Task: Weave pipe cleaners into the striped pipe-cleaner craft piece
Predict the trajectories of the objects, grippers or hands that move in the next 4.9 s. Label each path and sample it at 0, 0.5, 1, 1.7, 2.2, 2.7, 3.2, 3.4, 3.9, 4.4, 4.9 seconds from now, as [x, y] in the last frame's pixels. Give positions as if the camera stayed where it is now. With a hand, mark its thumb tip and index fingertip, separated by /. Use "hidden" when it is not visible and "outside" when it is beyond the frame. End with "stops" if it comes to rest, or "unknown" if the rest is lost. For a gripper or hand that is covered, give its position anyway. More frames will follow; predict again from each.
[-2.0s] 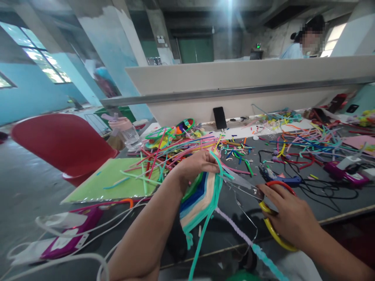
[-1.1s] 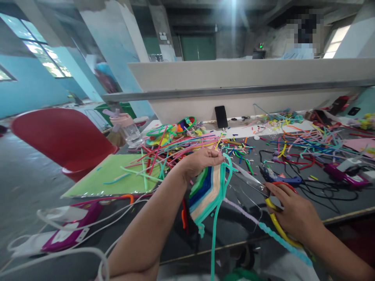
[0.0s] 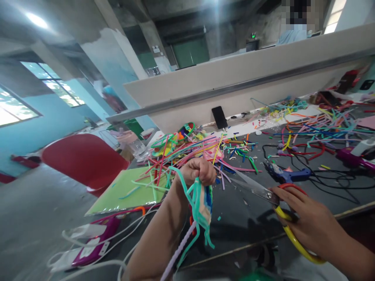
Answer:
striped pipe-cleaner craft piece: hidden [197, 204] [203, 203] [210, 201] [219, 197] [222, 202] [223, 201] [224, 204] [226, 211] [222, 205] [221, 208]
red and yellow handled scissors: [278, 203] [275, 205] [274, 205] [275, 206] [280, 208] [286, 208] [292, 205] [293, 203] [288, 199] [288, 200] [290, 196]
right hand: [282, 211]/[271, 190] [279, 214]/[269, 192] [277, 215]/[268, 194] [280, 217]/[267, 195] [284, 213]/[272, 196] [289, 213]/[278, 195] [296, 212]/[284, 191] [299, 210]/[286, 191] [294, 204]/[280, 187] [287, 204]/[277, 187] [294, 202]/[280, 183]

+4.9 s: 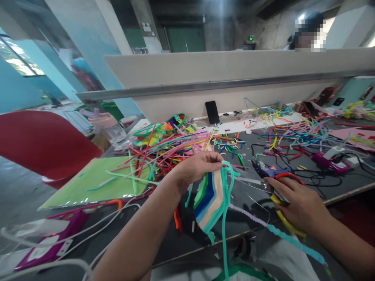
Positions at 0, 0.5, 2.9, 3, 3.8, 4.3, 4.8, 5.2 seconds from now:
striped pipe-cleaner craft piece: [210, 201] [214, 203] [213, 192] [214, 192] [216, 192] [193, 180] [187, 180] [188, 181]
red and yellow handled scissors: [274, 191] [269, 188] hidden hidden [257, 211] [240, 183] [232, 196] [232, 196]
left hand: [225, 168]/[224, 167] [226, 168]/[225, 168] [223, 164]/[222, 163] [225, 165]/[223, 161] [229, 167]/[226, 158] [201, 152]/[202, 145] [199, 154]/[202, 147] [204, 156]/[205, 149]

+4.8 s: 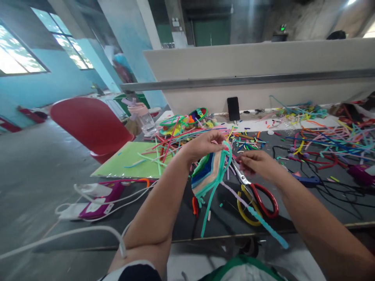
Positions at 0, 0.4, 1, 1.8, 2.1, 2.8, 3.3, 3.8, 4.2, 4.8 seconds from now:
striped pipe-cleaner craft piece: [210, 172] [210, 173] [223, 155] [219, 169] [214, 166] [217, 168] [218, 169] [216, 172] stops
left hand: [223, 149]/[226, 142] [227, 151]/[228, 144] [227, 143]/[227, 143] [235, 155]/[235, 154] [231, 151]/[230, 153] [231, 152]/[229, 156] [232, 155]/[228, 156] [232, 159]/[226, 156] stops
right hand: [239, 160]/[237, 163] [226, 154]/[227, 159] [241, 145]/[241, 148] [235, 149]/[235, 154] [237, 153]/[231, 146] [235, 152]/[235, 150] [234, 151]/[236, 150] [231, 151]/[235, 152] [234, 149]/[236, 152] [233, 149]/[234, 156]

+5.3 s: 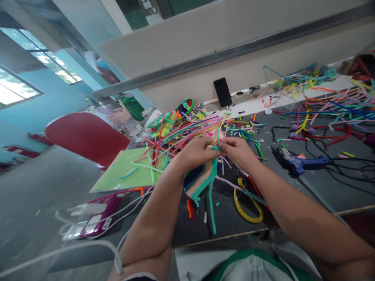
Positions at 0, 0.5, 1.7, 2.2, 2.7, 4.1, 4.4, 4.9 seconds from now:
right hand: [218, 144]/[222, 152] [220, 147]/[225, 151] [220, 150]/[224, 156] [223, 152]/[219, 152] [222, 147]/[221, 150] [220, 148]/[224, 151] [224, 140]/[225, 142] [220, 149]/[221, 151]

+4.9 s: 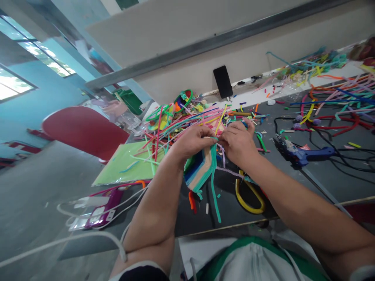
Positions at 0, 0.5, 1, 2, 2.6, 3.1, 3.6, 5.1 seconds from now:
striped pipe-cleaner craft piece: [201, 168] [202, 169] [205, 161] [202, 148] [214, 105] [228, 124] [228, 120] [229, 118]
left hand: [216, 142]/[216, 143] [220, 145]/[218, 145] [220, 136]/[220, 136] [174, 131]/[183, 130] [212, 142]/[210, 136] [209, 141]/[206, 139] [210, 141]/[209, 141] [214, 142]/[213, 144]
right hand: [221, 141]/[222, 143] [221, 139]/[224, 147] [221, 139]/[223, 143] [222, 137]/[222, 138] [228, 127]/[231, 124] [216, 143]/[217, 140] [214, 144]/[214, 143] [216, 140]/[217, 140]

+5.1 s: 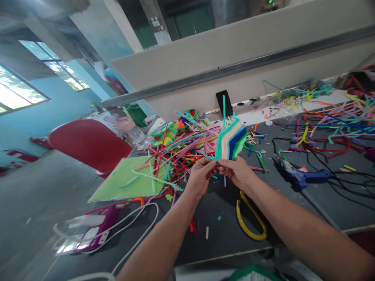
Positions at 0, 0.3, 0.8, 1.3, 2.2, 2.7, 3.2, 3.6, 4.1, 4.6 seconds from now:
striped pipe-cleaner craft piece: [231, 140] [232, 139] [226, 141] [228, 139] [231, 138] [226, 141] [234, 135] [241, 135] stops
left hand: [216, 162]/[215, 164] [213, 159]/[213, 162] [211, 160]/[207, 161] [211, 160]/[211, 160] [200, 157]/[194, 150] [205, 159]/[205, 155] [210, 159]/[209, 162] [218, 161]/[219, 168] [213, 160]/[211, 151] [213, 159]/[214, 156]

